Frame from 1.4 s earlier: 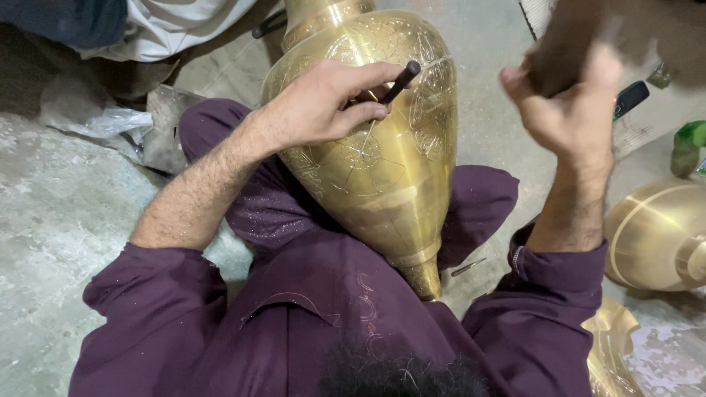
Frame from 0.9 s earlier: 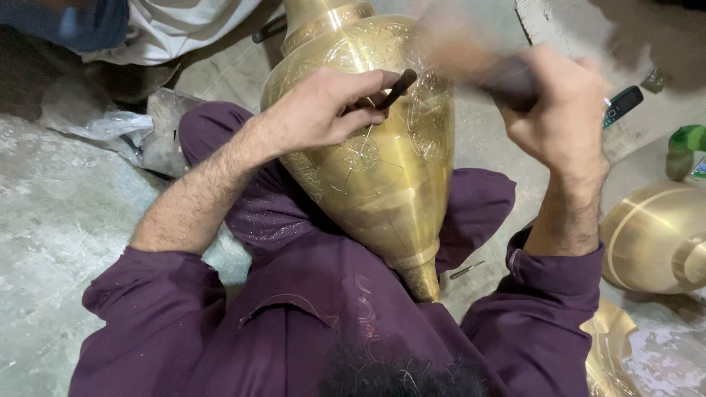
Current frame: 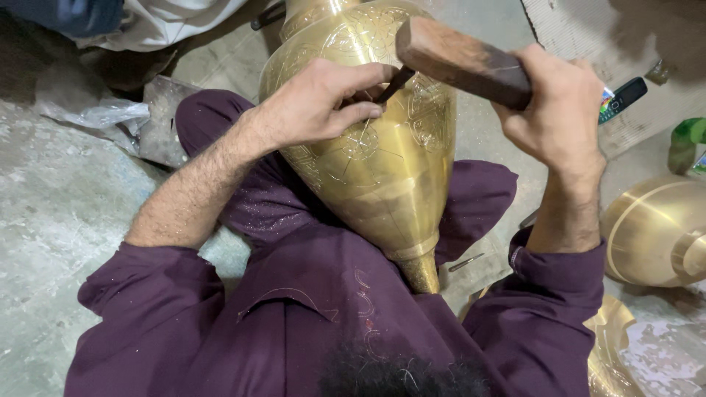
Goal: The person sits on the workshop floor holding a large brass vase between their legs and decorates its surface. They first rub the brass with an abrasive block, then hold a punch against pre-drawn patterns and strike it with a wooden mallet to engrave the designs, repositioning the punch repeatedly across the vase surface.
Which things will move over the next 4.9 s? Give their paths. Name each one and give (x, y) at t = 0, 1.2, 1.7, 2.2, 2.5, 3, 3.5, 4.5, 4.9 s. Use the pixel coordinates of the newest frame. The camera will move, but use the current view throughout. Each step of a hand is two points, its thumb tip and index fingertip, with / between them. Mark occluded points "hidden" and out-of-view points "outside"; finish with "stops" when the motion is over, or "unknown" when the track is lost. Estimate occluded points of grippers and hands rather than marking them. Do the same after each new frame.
dark metal engraving punch: (392, 87) (354, 55) (335, 6) (366, 55) (376, 67) (370, 84) (369, 74) (367, 61) (368, 62)
wooden mallet stick: (474, 66) (373, 8) (560, 60) (490, 177) (460, 142) (491, 135) (482, 101) (518, 62) (483, 72)
left hand: (380, 115)/(397, 79) (365, 80)/(353, 65) (346, 41)/outside (347, 82)/(380, 42) (349, 88)/(385, 69) (338, 100)/(382, 86) (341, 93)/(382, 70) (345, 82)/(373, 49) (344, 84)/(373, 52)
right hand: (495, 85)/(519, 70) (495, 5)/(521, 23) (512, 122)/(526, 101) (456, 201)/(475, 191) (454, 177)/(478, 163) (475, 143)/(497, 140) (476, 127)/(508, 105) (485, 90)/(509, 77) (480, 87)/(506, 78)

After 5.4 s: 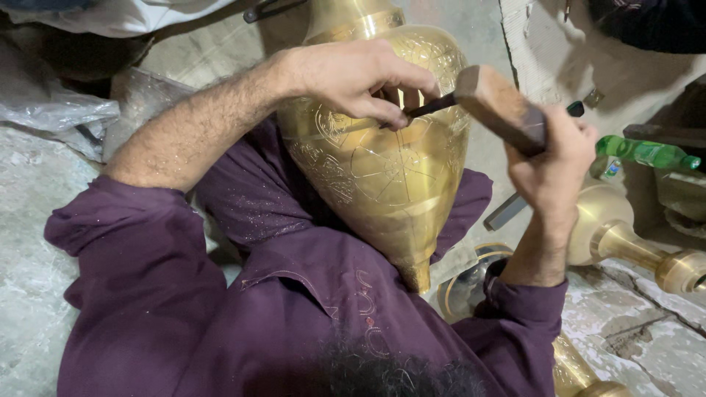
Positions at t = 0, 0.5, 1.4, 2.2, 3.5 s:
dark metal engraving punch: (428, 108) (423, 112) (414, 113) (404, 121) (407, 114)
wooden mallet stick: (505, 112) (505, 117) (547, 114) (495, 110) (594, 86)
left hand: (404, 124)/(436, 100) (399, 129)/(433, 100) (394, 131)/(425, 101) (386, 128)/(413, 108) (387, 133)/(420, 98)
right hand: (511, 132)/(529, 121) (516, 134)/(531, 128) (516, 122)/(532, 112) (520, 119)/(535, 106) (516, 111)/(543, 101)

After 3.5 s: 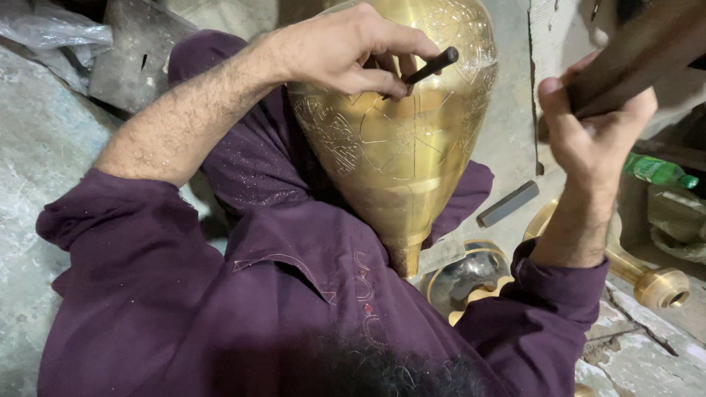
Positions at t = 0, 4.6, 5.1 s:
dark metal engraving punch: (426, 71) (349, 60) (356, 61)
wooden mallet stick: (629, 64) (339, 1) outside
left hand: (401, 90)/(443, 53) (364, 72)/(354, 58) (371, 77)/(358, 58)
right hand: (540, 86)/(570, 77) outside outside

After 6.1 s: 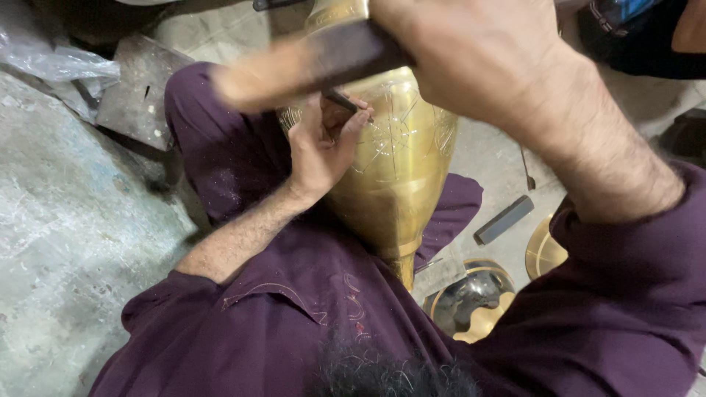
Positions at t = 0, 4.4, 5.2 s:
dark metal engraving punch: (346, 104) (383, 75) (379, 71)
wooden mallet stick: (325, 62) (437, 15) (471, 13)
left hand: (361, 115)/(351, 101) (386, 94)/(383, 59) (379, 99)/(372, 75)
right hand: (404, 54)/(388, 16) (494, 24)/(509, 0) (503, 33)/(519, 9)

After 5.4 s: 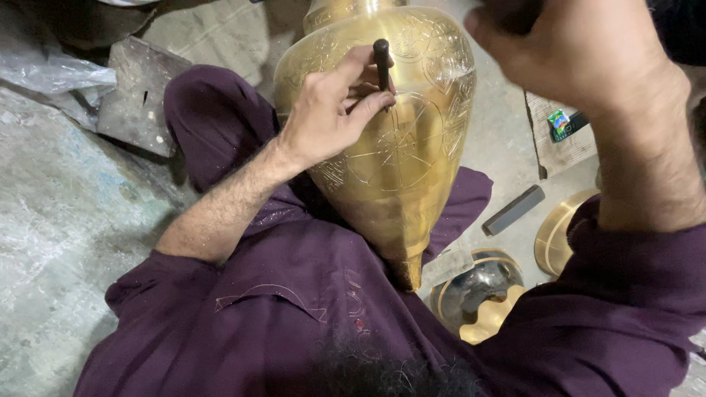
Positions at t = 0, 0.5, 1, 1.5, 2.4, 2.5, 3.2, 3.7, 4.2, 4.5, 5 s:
dark metal engraving punch: (383, 72) (383, 75) (383, 84) (385, 84) (382, 82) (382, 83) (380, 46) (425, 109) (390, 14) (272, 37) (296, 125)
wooden mallet stick: (510, 13) (437, 22) (442, 37) (451, 38) (449, 38) (463, 38) (544, 252) (572, 213) (573, 185) (566, 346) outside
left hand: (385, 94)/(385, 57) (384, 103)/(380, 66) (384, 105)/(382, 76) (381, 105)/(385, 66) (378, 108)/(379, 86) (377, 105)/(381, 81) (367, 82)/(386, 27) (396, 118)/(444, 111) (379, 23)/(398, 14) (286, 47)/(271, 15) (287, 114)/(277, 96)
right hand: (506, 34)/(527, 10) (492, 42)/(506, 24) (499, 45)/(512, 29) (500, 41)/(507, 12) (501, 59)/(506, 39) (494, 69)/(506, 40) (466, 194)/(497, 194) (468, 185)/(488, 183) (491, 192)/(510, 190) (490, 285)/(530, 276) outside

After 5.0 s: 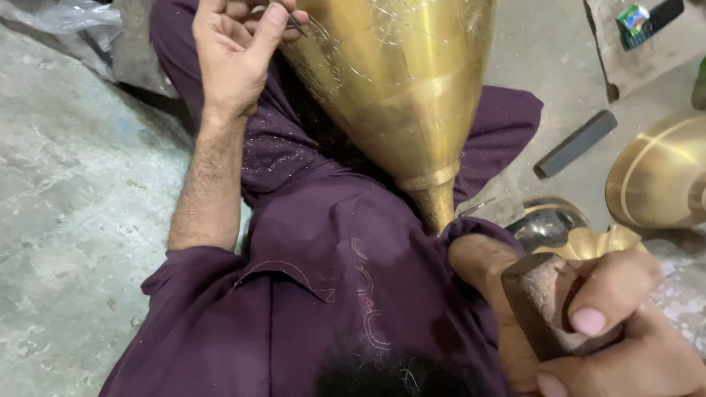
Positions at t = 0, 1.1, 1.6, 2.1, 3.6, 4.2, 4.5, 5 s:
dark metal engraving punch: (292, 19) outside (415, 19) (413, 32) (394, 35) (393, 34) (392, 34) (386, 29)
wooden mallet stick: (557, 303) (511, 137) (474, 103) (454, 88) (492, 127) (491, 131) (435, 81) (461, 105)
large engraved brass vase: (395, 68) (385, 45) (374, 26) (368, 25) outside stops
left hand: (280, 3)/outside (394, 15)/outside (379, 26)/(430, 22) (374, 34)/(417, 37) (361, 31)/(403, 39) (358, 31)/(398, 35) (355, 29)/(397, 34) (349, 21)/(393, 30)
right hand: (590, 349)/(672, 330) (449, 177)/(487, 153) (422, 160)/(488, 128) (412, 151)/(479, 132) (396, 148)/(460, 133) (398, 146)/(457, 129) (398, 144)/(459, 130) (396, 146)/(462, 133)

